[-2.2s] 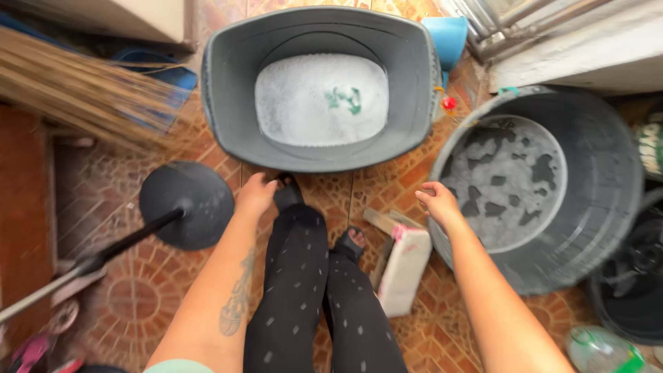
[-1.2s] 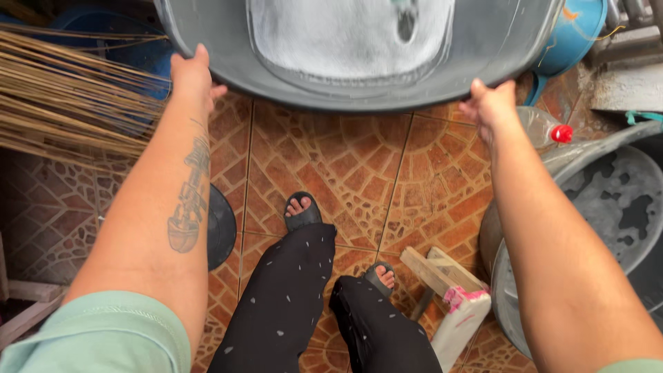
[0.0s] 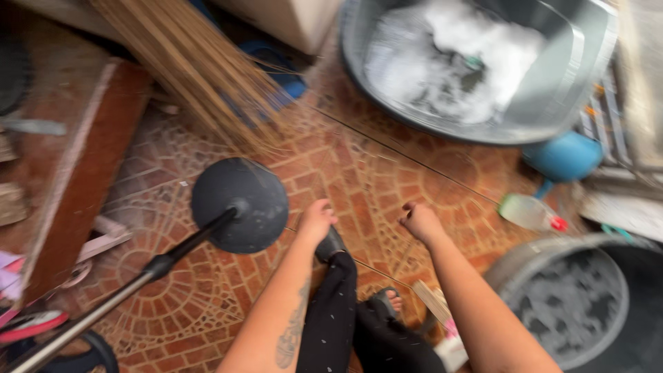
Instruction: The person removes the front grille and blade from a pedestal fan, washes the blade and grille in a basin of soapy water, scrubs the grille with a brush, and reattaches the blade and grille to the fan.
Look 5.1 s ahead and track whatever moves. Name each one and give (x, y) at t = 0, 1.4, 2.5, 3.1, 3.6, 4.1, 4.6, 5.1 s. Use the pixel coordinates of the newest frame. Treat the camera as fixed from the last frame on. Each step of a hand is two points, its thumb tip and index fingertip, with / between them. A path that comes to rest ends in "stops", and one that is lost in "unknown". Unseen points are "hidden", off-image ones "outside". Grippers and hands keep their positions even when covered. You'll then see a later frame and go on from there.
left hand: (333, 206)/(329, 194) (319, 174)/(315, 168) outside outside outside outside outside outside
right hand: (393, 215)/(400, 201) (334, 146)/(336, 150) outside outside unknown

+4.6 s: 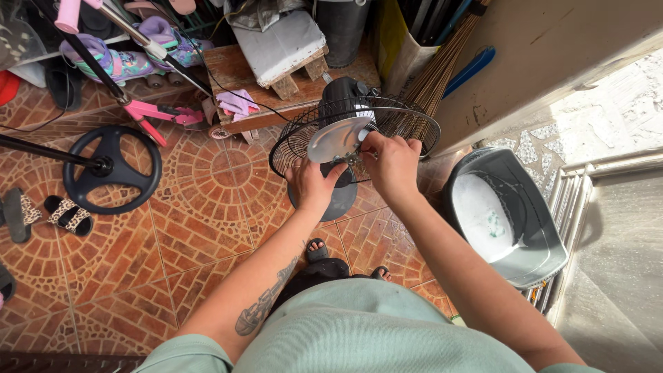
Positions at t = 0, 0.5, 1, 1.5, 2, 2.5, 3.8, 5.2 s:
metal fan blade: (345, 150) (337, 154) (336, 152) (344, 150) (346, 151) (348, 151) (349, 160) (347, 165)
left hand: (345, 165)/(325, 154) (349, 167)/(337, 161) (359, 163)/(345, 154) (363, 159)/(349, 151) (364, 159)/(351, 155) (360, 162)/(349, 156) (362, 167)/(350, 158) (362, 172)/(348, 163)
right hand: (363, 155)/(367, 151) (362, 153)/(362, 153) (361, 147)/(361, 151) (363, 158)/(359, 150) (364, 160)/(362, 152) (364, 152)/(366, 151) (367, 158)/(368, 156) (364, 172)/(362, 163)

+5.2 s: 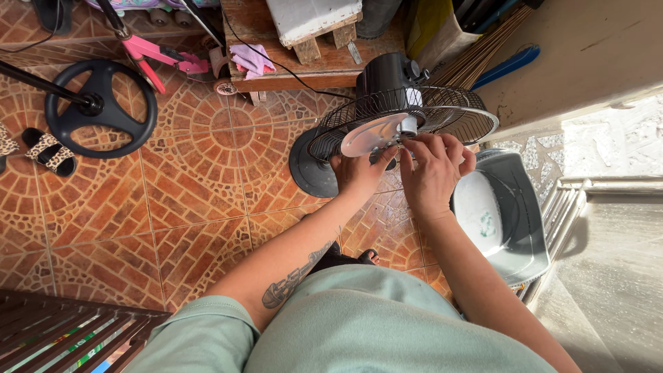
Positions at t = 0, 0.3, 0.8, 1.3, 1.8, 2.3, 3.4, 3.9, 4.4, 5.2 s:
left hand: (395, 151)/(379, 139) (395, 152)/(377, 136) (394, 154)/(379, 143) (396, 154)/(381, 142) (396, 153)/(379, 139) (387, 148)/(372, 135) (361, 300)/(357, 303) (335, 320)/(334, 317) outside (486, 295)/(467, 286)
right hand: (403, 151)/(404, 142) (400, 149)/(402, 142) (399, 146)/(402, 143) (404, 147)/(405, 145) (405, 153)/(403, 147) (411, 149)/(399, 140) (453, 226)/(450, 214) (401, 243)/(386, 237) (324, 263)/(312, 268) (362, 330)/(363, 333)

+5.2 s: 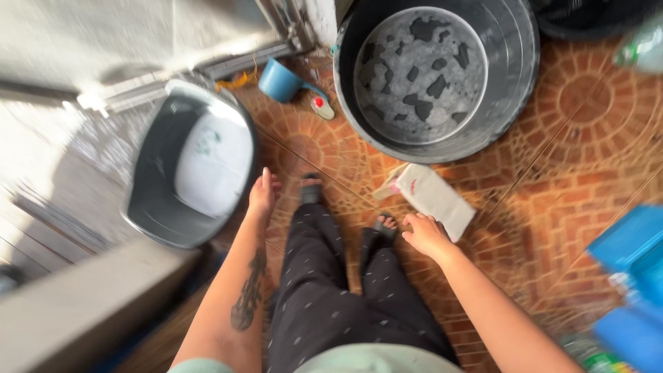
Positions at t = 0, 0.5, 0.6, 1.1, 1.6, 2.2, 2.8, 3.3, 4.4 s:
left hand: (268, 165)/(279, 174) (311, 198)/(320, 201) (305, 195)/(314, 197) (306, 169)/(294, 163) (280, 160)/(260, 141) (281, 162)/(261, 139) (244, 204)/(254, 201) outside outside
right hand: (406, 236)/(408, 226) (399, 202)/(400, 193) (381, 188)/(383, 180) (362, 133)/(358, 123) (343, 99)/(341, 97) (343, 112)/(344, 105) (237, 210)/(235, 208) outside outside

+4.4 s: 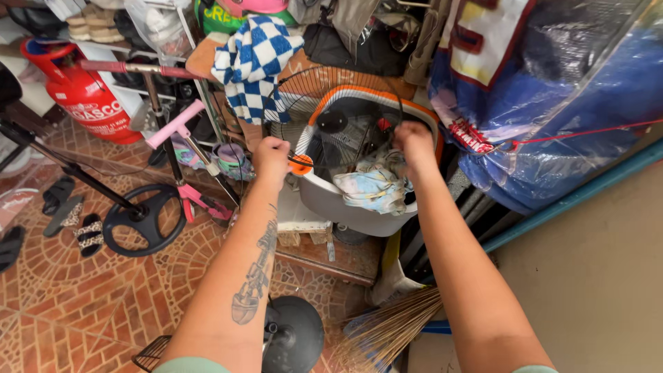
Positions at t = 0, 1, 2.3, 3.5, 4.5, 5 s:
metal fan blade: outside outside outside outside (229, 359) (224, 361)
black wire front fan grille: (333, 122) (316, 124) hidden hidden hidden hidden
screwdriver: (387, 126) (384, 127) outside outside outside outside
left hand: (291, 137)/(289, 142) (272, 140)/(271, 147) (180, 308)/(192, 305) outside (257, 346)/(259, 351) (256, 358)/(255, 357)
right hand: (392, 118)/(393, 115) (391, 120)/(394, 125) outside/(228, 370) outside outside outside

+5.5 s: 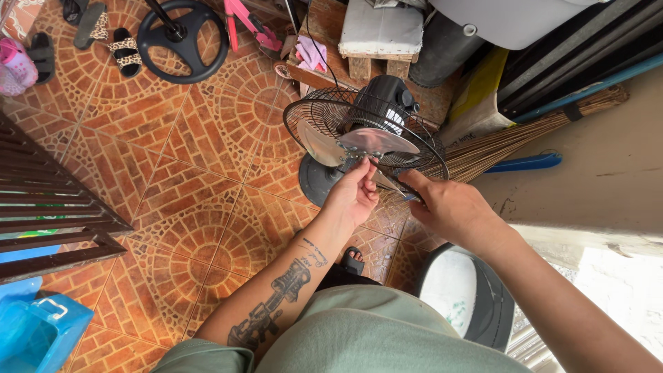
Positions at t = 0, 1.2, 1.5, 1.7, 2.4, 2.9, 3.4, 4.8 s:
metal fan blade: (360, 148) (350, 145) (349, 143) (352, 141) (351, 133) (357, 134) stops
screwdriver: (400, 186) (384, 178) (380, 171) (376, 169) (370, 159) (371, 157) (371, 159) (372, 153)
left hand: (365, 160)/(366, 163) (362, 161)/(364, 164) (354, 153)/(357, 155) (349, 146)/(327, 136) (349, 147)/(341, 151) (358, 154)/(348, 147) (358, 154)/(348, 148) (367, 150)/(353, 142)
right hand: (414, 209)/(405, 176) (389, 190)/(375, 156) (389, 184)/(374, 152) (387, 184)/(368, 152) (386, 176)/(364, 149) (399, 170)/(370, 146) (397, 168)/(369, 147) (397, 163)/(368, 142)

